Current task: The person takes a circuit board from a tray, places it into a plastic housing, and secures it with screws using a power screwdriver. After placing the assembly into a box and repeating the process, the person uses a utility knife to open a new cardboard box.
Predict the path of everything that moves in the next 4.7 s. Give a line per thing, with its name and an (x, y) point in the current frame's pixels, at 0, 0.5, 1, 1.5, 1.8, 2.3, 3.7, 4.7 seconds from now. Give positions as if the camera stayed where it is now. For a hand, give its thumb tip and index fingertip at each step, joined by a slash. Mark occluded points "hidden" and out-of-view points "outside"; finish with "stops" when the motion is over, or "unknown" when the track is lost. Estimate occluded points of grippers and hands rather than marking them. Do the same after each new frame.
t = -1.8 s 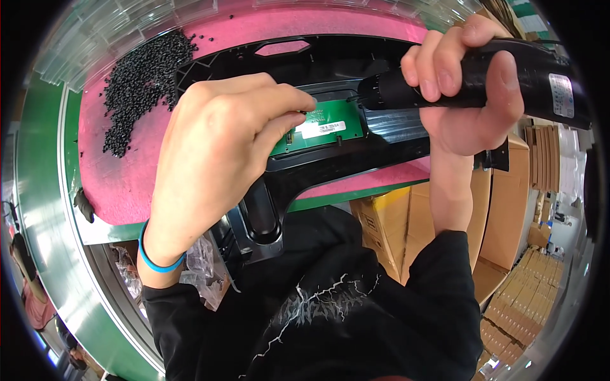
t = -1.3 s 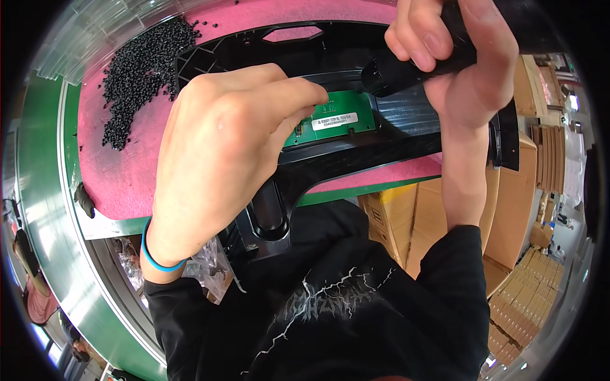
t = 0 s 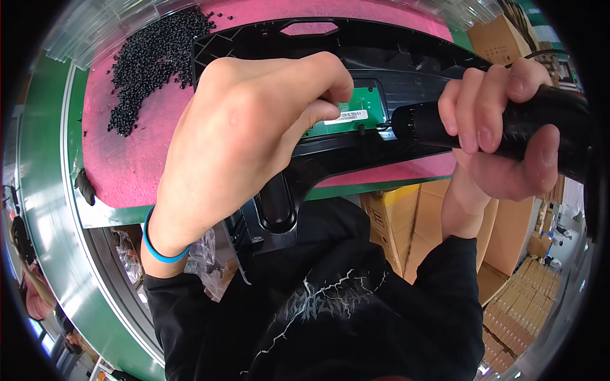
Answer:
black power screwdriver: (496, 126) (491, 115) (483, 150) (486, 139) (480, 132) (439, 115) (450, 51) outside
black plastic housing: (357, 105) (357, 105) (357, 105) (357, 105) (357, 105) (357, 105) (357, 105) (363, 119)
left hand: (314, 105)/(328, 94) (320, 109)/(336, 88) (326, 134)/(351, 105) (329, 126)/(350, 99) (331, 124)/(347, 104) (312, 72)/(322, 53) (285, 69)/(319, 46) (280, 238)/(240, 152)
right hand: (580, 206)/(563, 114) (546, 166)/(494, 76) (566, 250)/(575, 172) (576, 250)/(580, 151) (574, 239)/(568, 147) (534, 245)/(442, 77) outside unknown

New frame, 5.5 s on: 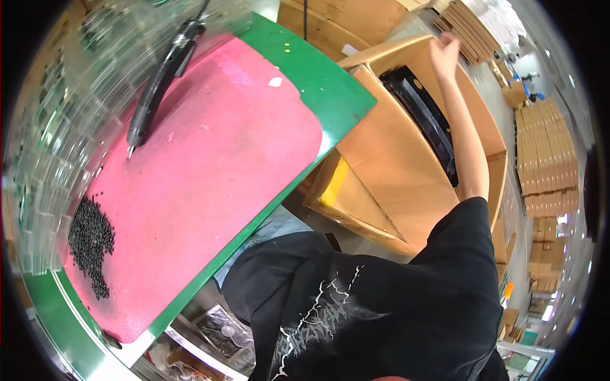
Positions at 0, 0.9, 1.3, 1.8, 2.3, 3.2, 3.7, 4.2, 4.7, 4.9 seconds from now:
black plastic housing: (424, 119) (424, 119) (427, 103) (424, 83) (381, 61) (185, 192) (198, 183) (185, 198) stops
green circuit board: hidden hidden hidden hidden hidden outside outside (97, 186) (149, 197) (161, 205)
open cardboard box: (429, 143) (370, 179) stops
left hand: outside outside/(99, 379) (114, 290)/(81, 284) (178, 265)/(142, 240) (206, 253)/(159, 199) (160, 283)/(127, 244) (156, 285)/(130, 246) (119, 256)/(81, 230) (137, 218)/(128, 207) (156, 225)/(147, 219)
right hand: (431, 38)/(445, 35) (414, 136)/(421, 116) (412, 111)/(417, 102) (442, 117)/(441, 110) (412, 125)/(406, 111) outside outside (136, 164)/(108, 96) (205, 155)/(183, 146) (209, 162)/(199, 162)

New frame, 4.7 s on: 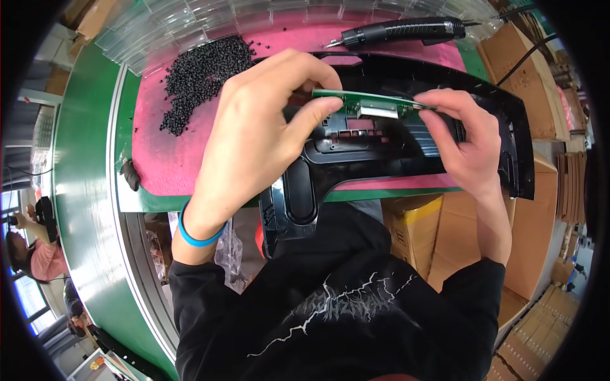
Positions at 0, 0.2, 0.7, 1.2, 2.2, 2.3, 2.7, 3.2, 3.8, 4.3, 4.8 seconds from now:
black power screwdriver: (402, 30) (402, 30) (402, 30) (402, 30) (434, 13) (473, 29) (499, 103) (498, 111) (474, 111) (486, 86) (465, 62)
black plastic housing: (391, 133) (391, 133) (391, 133) (376, 129) (385, 131) stops
green circuit board: (374, 103) (362, 116) (359, 127) (345, 132) stops
left hand: (325, 103)/(329, 86) (322, 123)/(327, 111) (311, 142)/(314, 129) (257, 67)/(263, 49) (230, 74)/(223, 70) (277, 91)/(267, 81) (348, 117)/(349, 105) (357, 115)/(360, 102) (350, 120)/(356, 106) (339, 102)/(342, 100) (341, 112)/(337, 109)
right hand: (421, 118)/(419, 97) (409, 122)/(409, 117) (400, 146)/(402, 135) (470, 78)/(468, 69) outside unknown

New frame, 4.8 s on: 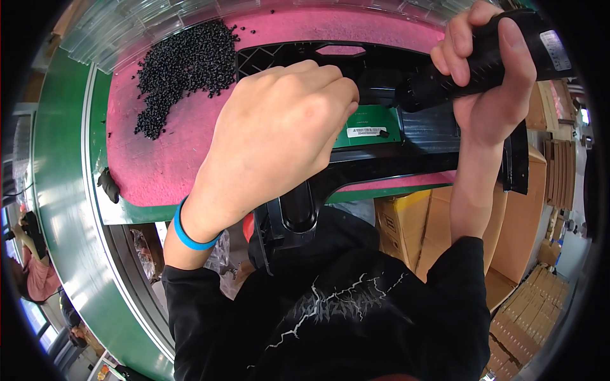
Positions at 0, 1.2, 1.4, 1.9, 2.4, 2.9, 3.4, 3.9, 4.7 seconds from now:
black power screwdriver: (481, 62) (485, 141) (493, 147) (486, 143) (491, 144) (499, 150) (492, 159) (479, 139) (401, 113)
left hand: (342, 106)/(338, 103) (344, 125)/(355, 107) (221, 44)/(222, 23) (201, 69)/(201, 59) (193, 58)/(192, 54) (359, 79)/(343, 69) (367, 153)/(364, 136) (357, 124)/(353, 113) (333, 91)/(323, 83)
right hand: (512, 38)/(470, 12) (577, 248)/(576, 171) (570, 259)/(569, 180) (550, 237)/(530, 148) (547, 192)/(509, 109) (569, 208)/(544, 118) (571, 265)/(576, 164) (577, 231)/(567, 130) (521, 197)/(394, 74)

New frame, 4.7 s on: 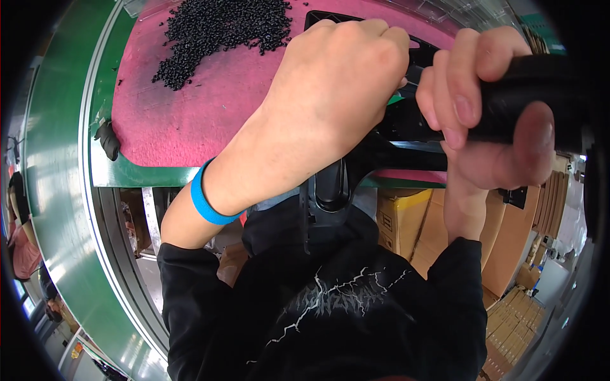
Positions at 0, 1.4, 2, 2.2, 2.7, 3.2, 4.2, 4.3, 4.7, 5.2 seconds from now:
black power screwdriver: (491, 103) (485, 79) (440, 59) (420, 54) (490, 41) (468, 43) stops
black plastic housing: (405, 110) (405, 110) (405, 110) (405, 110) (405, 110) (395, 133) hidden hidden hidden hidden
open cardboard box: (491, 229) (491, 229) (491, 229) (491, 229) (491, 229) (491, 229) (495, 244) (493, 246) (494, 248) (499, 245)
left hand: (387, 77)/(383, 66) (357, 178)/(391, 167) (350, 178)/(380, 149) (346, 178)/(374, 143) (293, 164)/(280, 86) (348, 244)/(319, 145) (59, 234)/(55, 207) (56, 220)/(55, 193) (50, 213)/(50, 190) (61, 141)/(62, 124)

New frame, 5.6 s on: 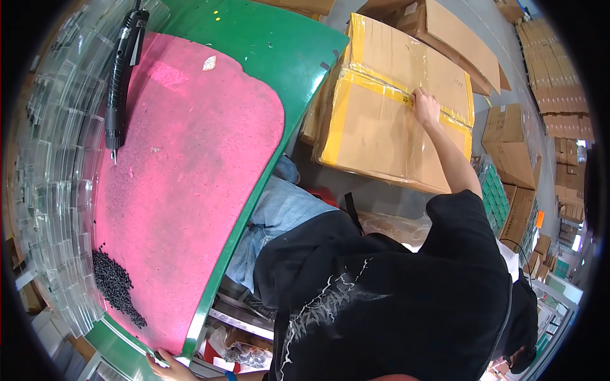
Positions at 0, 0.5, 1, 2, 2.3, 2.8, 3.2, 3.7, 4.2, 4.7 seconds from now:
cardboard box with yellow tape: (398, 103) (398, 103) (398, 103) (388, 103) (383, 101) (401, 109) (412, 116) (413, 122) (410, 117) (411, 116)
small dark utility knife: (160, 358) (156, 364) (156, 363) (370, 73) (359, 67) (387, 87) (405, 90) (427, 95) (463, 124) (486, 134)
left hand: (157, 350)/(147, 354) (153, 355)/(143, 358) (156, 363)/(131, 364) (336, 159)/(318, 137) (337, 161)/(321, 139) (330, 156)/(318, 137) (330, 160)/(313, 137) (335, 144)/(314, 123) (337, 113)/(324, 103) (339, 105)/(323, 97)
right hand: (413, 95)/(415, 95) (387, 92)/(392, 83) (363, 83)/(365, 78) (364, 75)/(372, 69) (357, 68)/(355, 58) (395, 95)/(384, 81) (490, 144)/(490, 139) (428, 100)/(428, 89) (469, 126)/(464, 117) (489, 132)/(490, 130)

